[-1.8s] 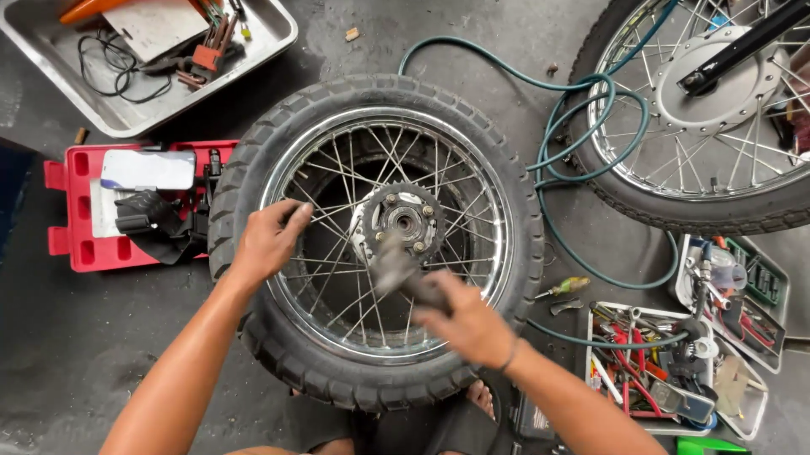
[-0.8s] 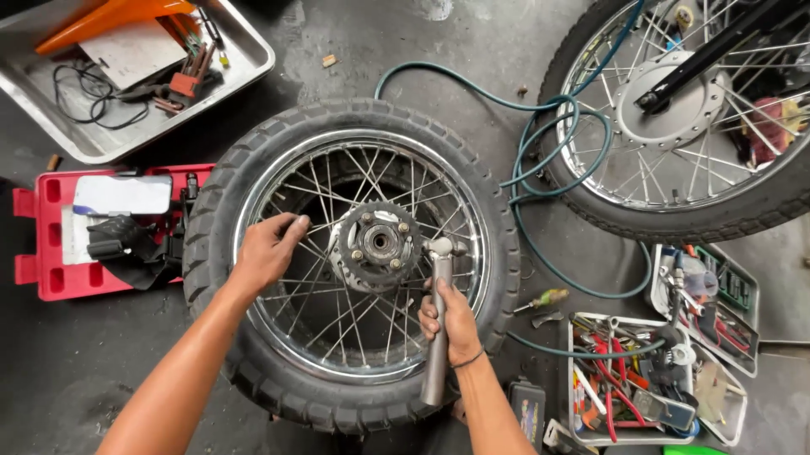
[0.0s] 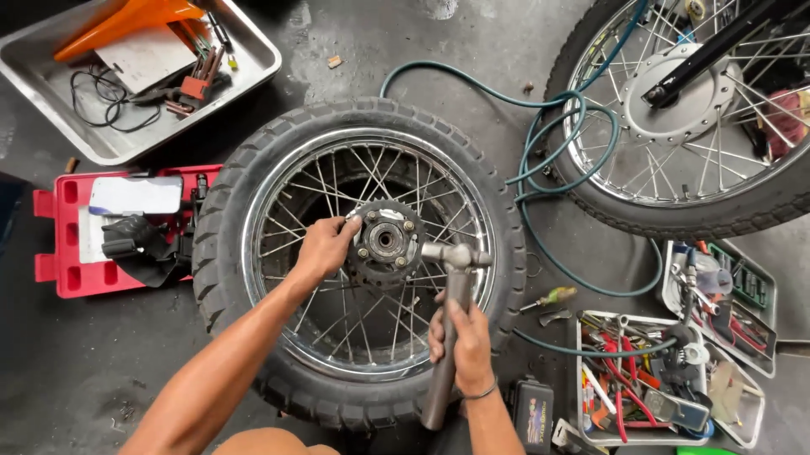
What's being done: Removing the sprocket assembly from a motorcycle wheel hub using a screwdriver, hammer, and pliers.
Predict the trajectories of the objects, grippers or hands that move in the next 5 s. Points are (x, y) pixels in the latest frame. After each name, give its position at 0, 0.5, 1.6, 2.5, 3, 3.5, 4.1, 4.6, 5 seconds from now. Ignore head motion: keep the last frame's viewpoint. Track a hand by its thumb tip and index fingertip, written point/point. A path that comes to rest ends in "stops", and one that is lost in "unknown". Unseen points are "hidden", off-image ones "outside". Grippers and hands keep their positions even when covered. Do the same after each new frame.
ball-peen hammer with metal handle: (451, 326) (324, 323) (323, 285) (324, 283) (477, 309) (449, 319) (458, 316) (498, 257) (455, 198)
left hand: (361, 216)/(341, 243) (278, 165)/(290, 200) (267, 194)/(282, 215) (258, 186)/(272, 214) (292, 190)/(300, 210) (290, 194)/(298, 215) (320, 198)/(319, 220) (330, 214)/(309, 238) (345, 220)/(342, 236)
right hand: (449, 301)/(436, 301) (304, 351)/(325, 315) (307, 298)/(317, 298) (305, 300)/(311, 294) (457, 313)/(460, 303) (443, 332)/(445, 317) (444, 334)/(450, 321) (484, 313)/(481, 296) (456, 219)/(460, 198)

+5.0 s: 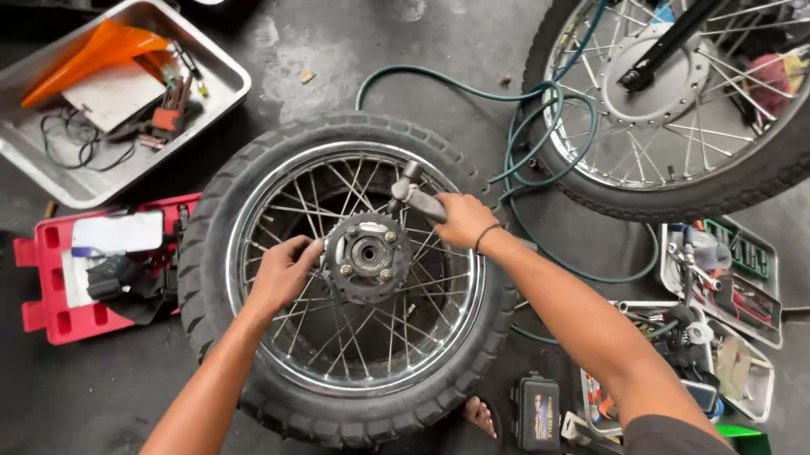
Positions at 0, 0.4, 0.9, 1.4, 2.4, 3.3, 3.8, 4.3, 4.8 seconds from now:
ball-peen hammer with metal handle: (432, 207) (415, 207) (442, 213) (334, 338) (445, 363) stops
dark toothed sprocket with four bolts: (368, 254) (368, 254) (368, 254) (368, 254) (368, 254) (370, 259) (369, 259) (375, 256) (384, 294)
left hand: (321, 242)/(320, 257) (323, 254)/(322, 266) (322, 245)/(318, 271) (292, 220)/(299, 240) (345, 245)/(338, 234) (334, 255)/(333, 247) (330, 254)/(331, 244) (326, 251)/(330, 232) (326, 301)/(333, 269)
right hand: (437, 226)/(440, 204) (424, 229)/(424, 204) (425, 227)/(435, 211) (326, 354)/(343, 334) (418, 372)/(431, 357) (414, 257)/(422, 246) (406, 254)/(409, 247) (424, 261)/(425, 238) (445, 310)/(445, 272)

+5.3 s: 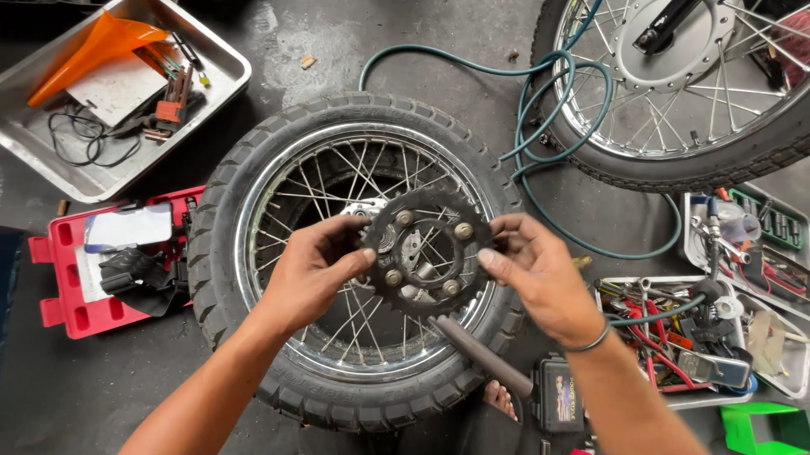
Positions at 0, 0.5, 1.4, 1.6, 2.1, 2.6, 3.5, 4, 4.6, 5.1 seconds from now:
dark toothed sprocket with four bolts: (428, 252) (621, 243) (603, 284) (602, 287) (617, 304) (617, 333) (599, 256) (594, 231) (588, 239) (588, 239)
thin metal snap ring: (539, 240) (539, 240) (539, 240) (539, 240) (539, 240) (539, 240) (539, 240) (539, 240) (502, 240) (454, 239)
left hand: (370, 253)/(374, 225) (372, 246)/(367, 223) (419, 263)/(405, 227) (423, 263)/(406, 232) (338, 225)/(328, 219) (383, 263)/(378, 220) (384, 265)/(387, 224) (549, 262)/(551, 247) (540, 245)/(541, 235) (543, 250)/(544, 196)
right hand: (486, 251)/(486, 225) (640, 252)/(643, 233) (632, 293)/(642, 281) (634, 298)/(647, 283) (652, 318)/(669, 303) (659, 344)/(677, 331) unknown

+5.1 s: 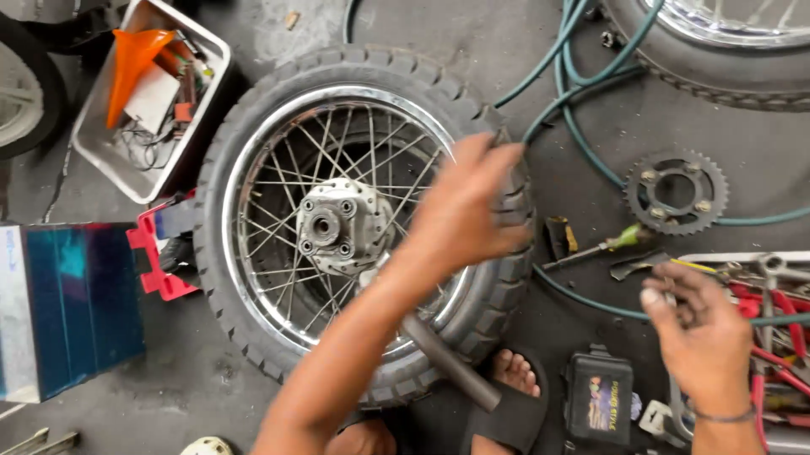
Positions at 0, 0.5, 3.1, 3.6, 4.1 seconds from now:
red-handled pliers: hidden hidden hidden (500, 193) (267, 219)
thin metal snap ring: (428, 217) (326, 228) hidden hidden hidden
left hand: (520, 236)/(515, 161) (335, 256)/(316, 199) (335, 261)/(317, 212) (336, 234)/(333, 216) (328, 250)/(337, 238)
right hand: (654, 291)/(669, 268) (580, 302)/(587, 275) unknown

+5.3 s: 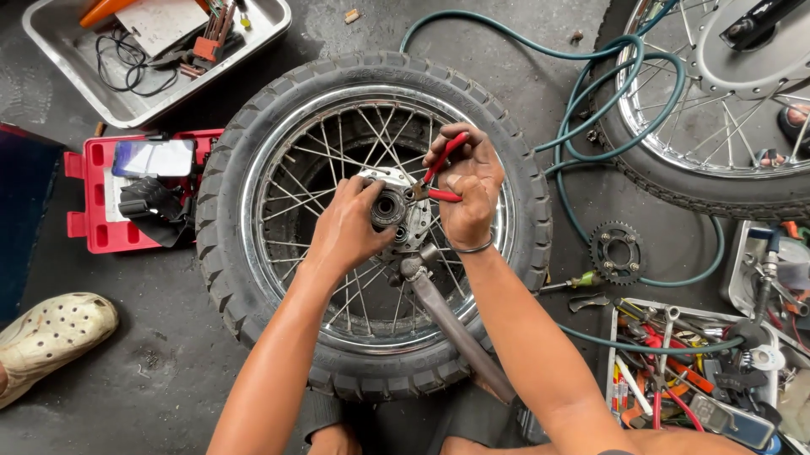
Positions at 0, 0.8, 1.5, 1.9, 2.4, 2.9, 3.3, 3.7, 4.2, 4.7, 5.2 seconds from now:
red-handled pliers: (437, 177) (434, 182) (432, 197) (427, 177) (432, 198) (433, 199) (428, 183) (425, 175) (411, 157) (411, 158) (421, 168)
right hand: (448, 182)/(447, 131) (442, 194)/(440, 141) (437, 213)/(437, 169) (434, 186)/(431, 137) (428, 217)/(434, 170) (433, 217)/(441, 180) (435, 190)/(438, 156) (423, 172)/(427, 150) (394, 158)/(401, 152) (391, 160)/(396, 157) (401, 172)/(410, 173)

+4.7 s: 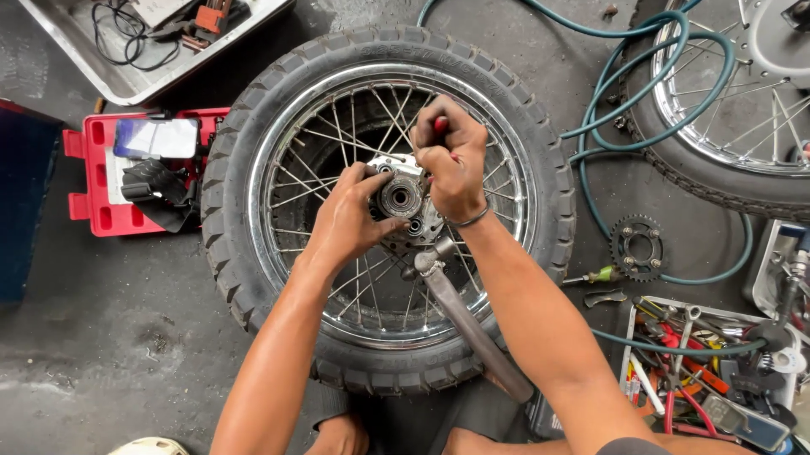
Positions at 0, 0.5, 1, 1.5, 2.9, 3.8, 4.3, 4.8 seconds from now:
red-handled pliers: (437, 149) (446, 160) (447, 148) (446, 148) (461, 198) (640, 345) (616, 342) (619, 340)
left hand: (408, 230)/(391, 179) (407, 229)/(394, 180) (407, 228)/(392, 173) (412, 227)/(391, 178) (408, 224)/(411, 183) (409, 229)/(419, 174) (399, 220)/(414, 173) (414, 219)/(406, 174)
right hand: (414, 151)/(420, 147) (424, 164)/(434, 166) (433, 149)/(437, 149) (427, 155)/(429, 143) (455, 205)/(461, 181) (625, 345)/(607, 328) (603, 353)/(588, 330) (605, 352)/(590, 326)

